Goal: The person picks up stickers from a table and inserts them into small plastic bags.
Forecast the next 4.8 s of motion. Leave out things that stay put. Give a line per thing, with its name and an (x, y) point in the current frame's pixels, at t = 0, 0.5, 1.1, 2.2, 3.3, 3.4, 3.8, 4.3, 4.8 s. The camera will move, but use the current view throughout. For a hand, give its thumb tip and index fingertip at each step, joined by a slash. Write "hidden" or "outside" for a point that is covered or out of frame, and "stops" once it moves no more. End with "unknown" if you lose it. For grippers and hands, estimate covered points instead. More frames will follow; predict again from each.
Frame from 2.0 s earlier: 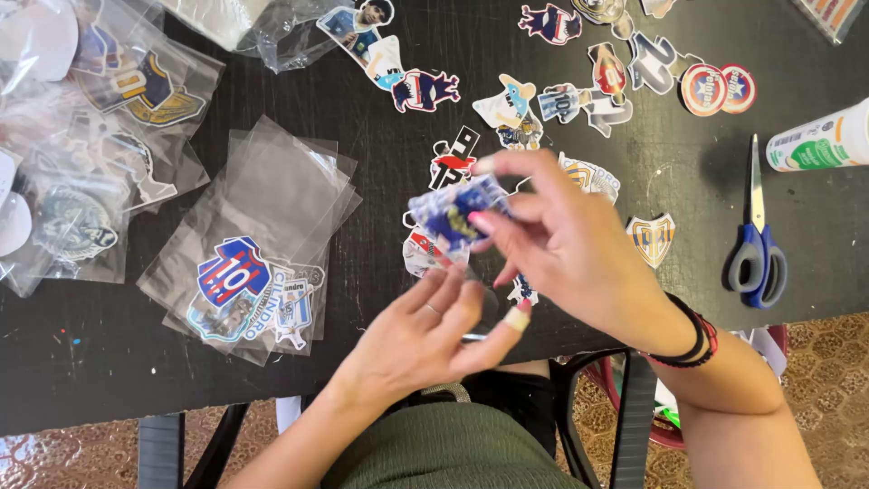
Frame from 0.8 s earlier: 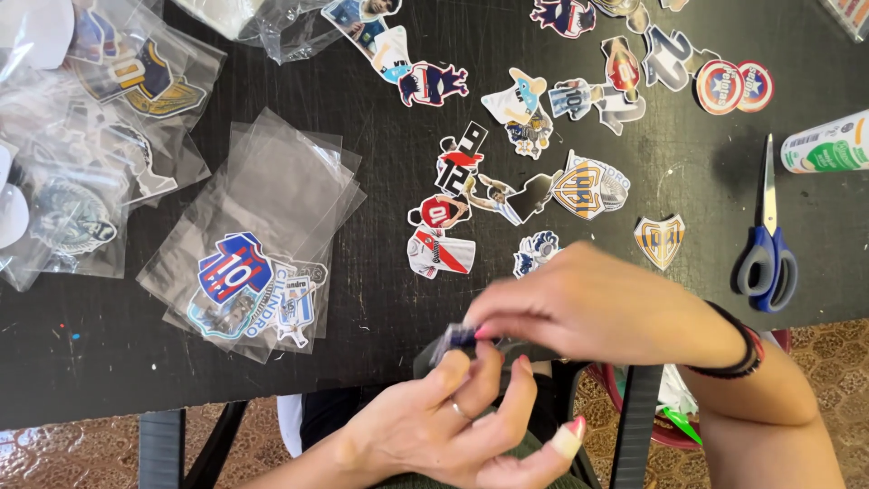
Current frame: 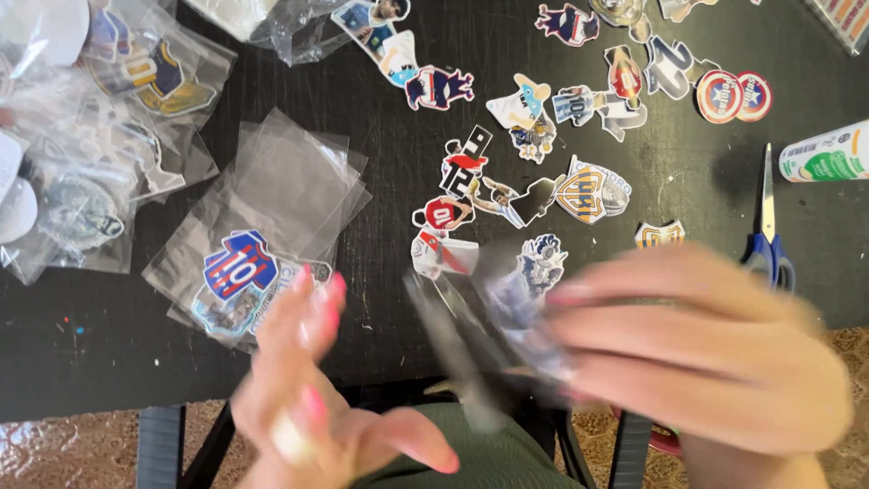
blue soccer player sticker: (523, 315) (456, 313) (447, 287) (452, 277) (370, 340) (328, 337) (244, 286) (250, 278) (250, 278)
small clear plastic bag: (475, 340) (432, 336) (440, 327) (477, 271) (412, 317) (375, 315) (262, 234) (270, 208) (279, 225)
pile of bagged stickers: (98, 129) (98, 129) (98, 129) (98, 129) (98, 129) (98, 129) (98, 129) (98, 129) (78, 99)
left hand: (449, 463)/(296, 405) (446, 391)/(430, 274) (467, 310)/(432, 261) (436, 294)/(434, 274) (364, 362)/(364, 292) (317, 351)/(310, 288) (203, 288)/(124, 267) (317, 281)/(296, 228) (142, 166)/(82, 85)
right hand: (578, 401)/(562, 358) (577, 373)/(499, 327) (463, 300)/(470, 280) (512, 270)/(514, 235) (461, 299)/(461, 240) (425, 290)/(420, 233) (299, 213)/(289, 165) (321, 149)/(327, 104) (376, 189)/(368, 162)

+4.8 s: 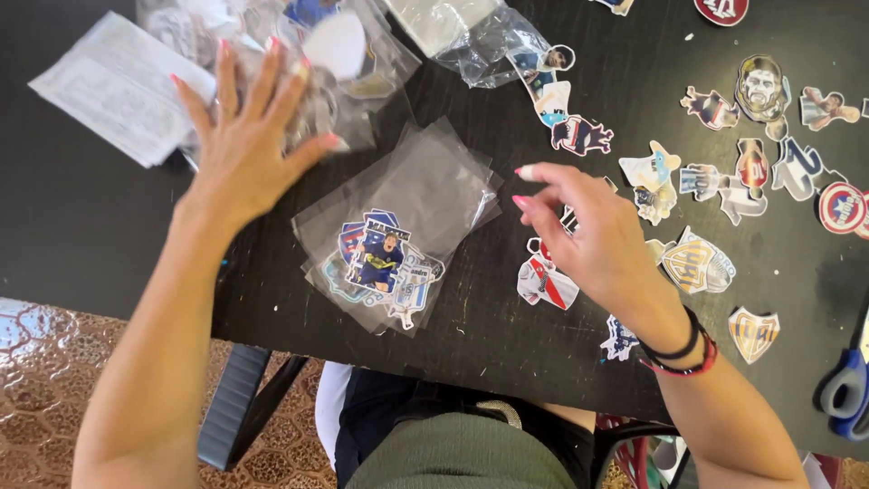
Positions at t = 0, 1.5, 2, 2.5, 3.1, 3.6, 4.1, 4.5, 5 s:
pack of clear plastic bags: (464, 27) outside outside (421, 23) stops
small clear plastic bag: hidden hidden hidden hidden (594, 355) (558, 389) (545, 388) (550, 378) (536, 378)
pile of bagged stickers: (278, 68) outside (399, 37) stops
left hand: (339, 135)/(303, 59) (348, 94)/(341, 69) (344, 93)/(337, 70) (337, 90)/(326, 54) (506, 348)/(512, 344) (492, 381)/(493, 375) (462, 337)/(444, 332) (455, 328)/(445, 314) (454, 327)/(435, 324)
right hand: (525, 204)/(525, 179) (423, 3)/outside outside (594, 59)/(586, 45) (727, 392)/(690, 328) (635, 392)/(640, 362) (636, 388)/(647, 372) (637, 385)/(649, 363) (622, 384)/(642, 375)

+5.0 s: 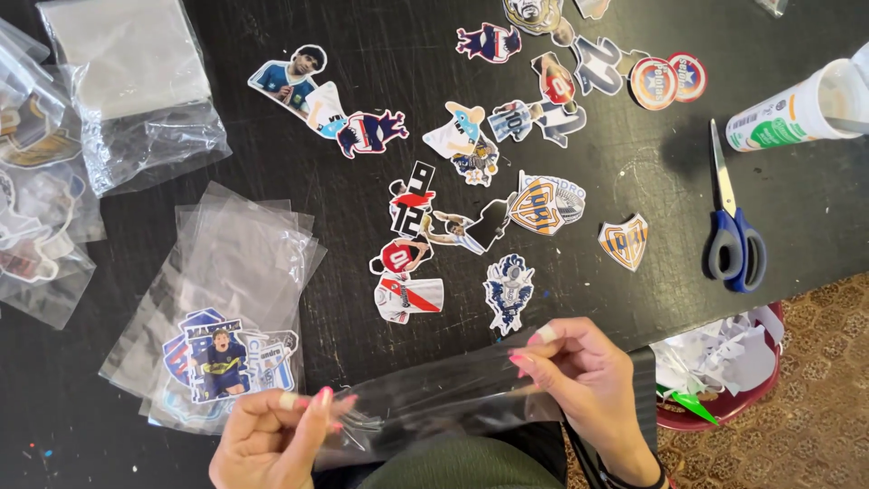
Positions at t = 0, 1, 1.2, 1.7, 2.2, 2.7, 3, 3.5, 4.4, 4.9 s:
small clear plastic bag: (434, 403) (435, 379) (439, 379) (435, 386) (471, 405) (453, 429) (444, 429) (461, 404) stops
bearded face sticker: (532, 11) (525, 2) (528, 21) (539, 27) (510, 205) (472, 436) (464, 427) (545, 345) (471, 373) (460, 384)
left hand: (332, 395)/(310, 403) (340, 384)/(319, 374) (343, 384)/(323, 376) (345, 396)/(320, 374) (398, 415)/(389, 380) (408, 448)/(398, 395) (411, 428)/(388, 399) (443, 369)/(420, 335) (460, 382)/(438, 346) (461, 388)/(454, 374)
right hand: (522, 361)/(537, 342) (519, 12)/(553, 5) (528, 7)/(545, 3) (528, 30)/(552, 5) (535, 405)/(530, 366) (489, 445)/(470, 426) (467, 444)/(479, 413) (552, 347)/(574, 317) (489, 375)/(485, 368) (480, 384)/(468, 375)

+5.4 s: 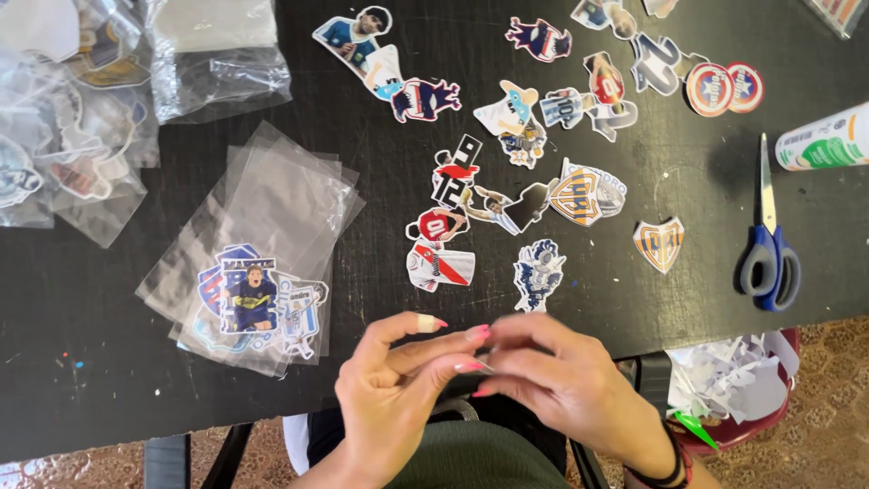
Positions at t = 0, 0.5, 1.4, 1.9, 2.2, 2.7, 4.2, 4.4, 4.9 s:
small clear plastic bag: (468, 387) (490, 377) (549, 371) (490, 362) (475, 367) (489, 368) (246, 297) (270, 230) (270, 230)
bearded face sticker: (482, 367) (501, 354) (552, 356) (487, 360) hidden hidden (282, 333) (271, 309) (271, 309)
left hand: (463, 357)/(432, 327) (472, 363)/(451, 316) (472, 407)/(457, 326) (461, 414)/(475, 333) (476, 364)/(450, 329) (460, 382)/(449, 323) (247, 259)/(212, 226) (239, 226)/(160, 170) (412, 247)/(418, 178)
right hand: (483, 384)/(484, 366) (516, 374)/(525, 349) (585, 347)/(585, 332) (511, 311)/(523, 296) (487, 366)/(496, 279) (504, 334)/(514, 289) (509, 272)/(522, 228) (468, 260)/(472, 220) (452, 197)/(488, 104)

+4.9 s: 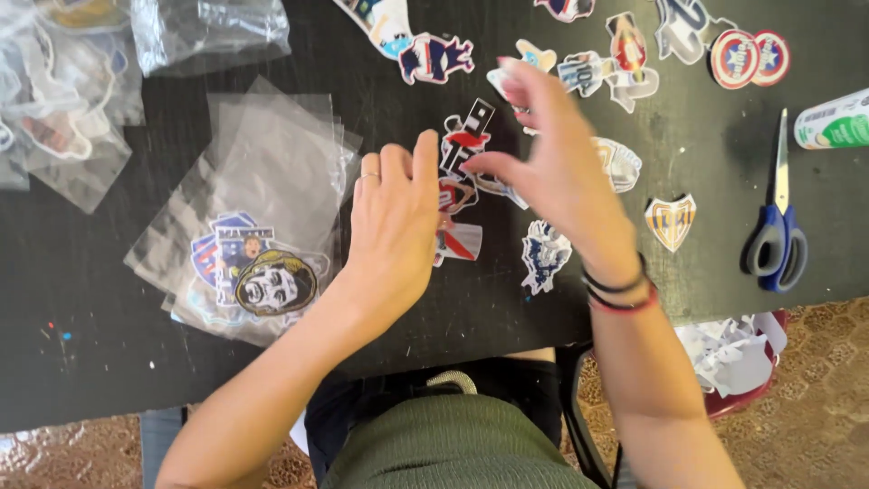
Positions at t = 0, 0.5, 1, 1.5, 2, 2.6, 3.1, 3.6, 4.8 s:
black and red 9-12 sticker: (466, 137) (455, 167) (382, 137) (437, 157) (403, 168) (429, 176) stops
orange striped shield sticker: (669, 221) (669, 221) (669, 221) (669, 221) (669, 221) (677, 212) (651, 183) (601, 148) (668, 136)
orange striped shield sticker: (589, 159) (589, 159) (589, 159) (589, 159) (589, 159) (589, 159) (589, 159) (587, 148) (655, 145)
white and light blue cartoon sticker: (530, 65) (502, 96) (455, 89) stops
blue and gold figure sticker: (533, 111) (535, 109) (516, 106) stops
striped number 10 player sticker: hidden (456, 131) (416, 107) stops
left hand: (419, 219)/(429, 145) (450, 173)/(418, 117) (390, 134)/(377, 104) (435, 165)/(441, 137) (409, 156)/(403, 158) (445, 174)/(410, 145) (408, 141)/(381, 112) (411, 144)/(383, 115) (234, 31)/(233, 21)
right hand: (466, 167)/(509, 65) (443, 177)/(456, 92) (634, 56)/(703, 0) (607, 143)/(641, 62) (670, 89)/(703, 63) (657, 236)/(686, 148) (635, 187)/(660, 144) (564, 179)/(602, 91) (676, 123)/(699, 94)

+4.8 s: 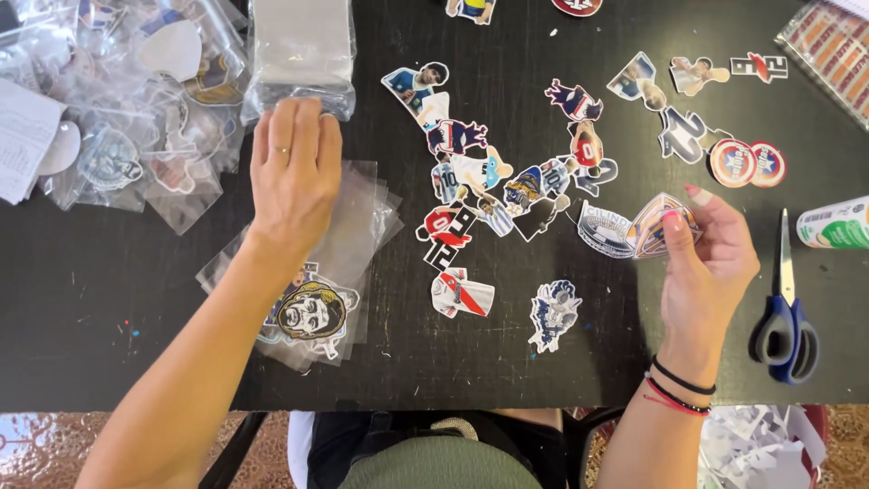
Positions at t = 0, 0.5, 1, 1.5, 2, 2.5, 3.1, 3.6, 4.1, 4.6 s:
pack of clear plastic bags: (301, 54) (304, 52) (319, 51) (314, 58) (304, 29) outside (355, 19) stops
orange striped shield sticker: (665, 224) (665, 222) (670, 223) (670, 223) (675, 223) (683, 223) (511, 394) (547, 385) (568, 331) (564, 345)
orange striped shield sticker: (654, 231) (657, 227) (662, 227) (663, 226) (671, 225) (685, 223) (519, 391) (557, 378) (574, 325) (570, 339)
small clear plastic bag: hidden hidden hidden hidden hidden hidden (424, 287) (435, 358) (448, 329) (453, 324)
left hand: (317, 114)/(319, 108) (312, 138)/(318, 93) (293, 68)/(305, 85) (327, 151)/(331, 93) (312, 115)/(327, 28) outside/(294, 3) (365, 289)/(368, 284) (371, 353)/(374, 355) (361, 308)/(333, 304) (362, 319)/(334, 305)
right hand: (671, 214)/(693, 192) (670, 213)/(691, 193) (669, 214)/(688, 195) (669, 213)/(689, 195) (669, 216)/(686, 198) (669, 215)/(682, 199) (484, 374)/(454, 323) (500, 355)/(488, 346) (553, 297)/(558, 290) (543, 312)/(555, 288)

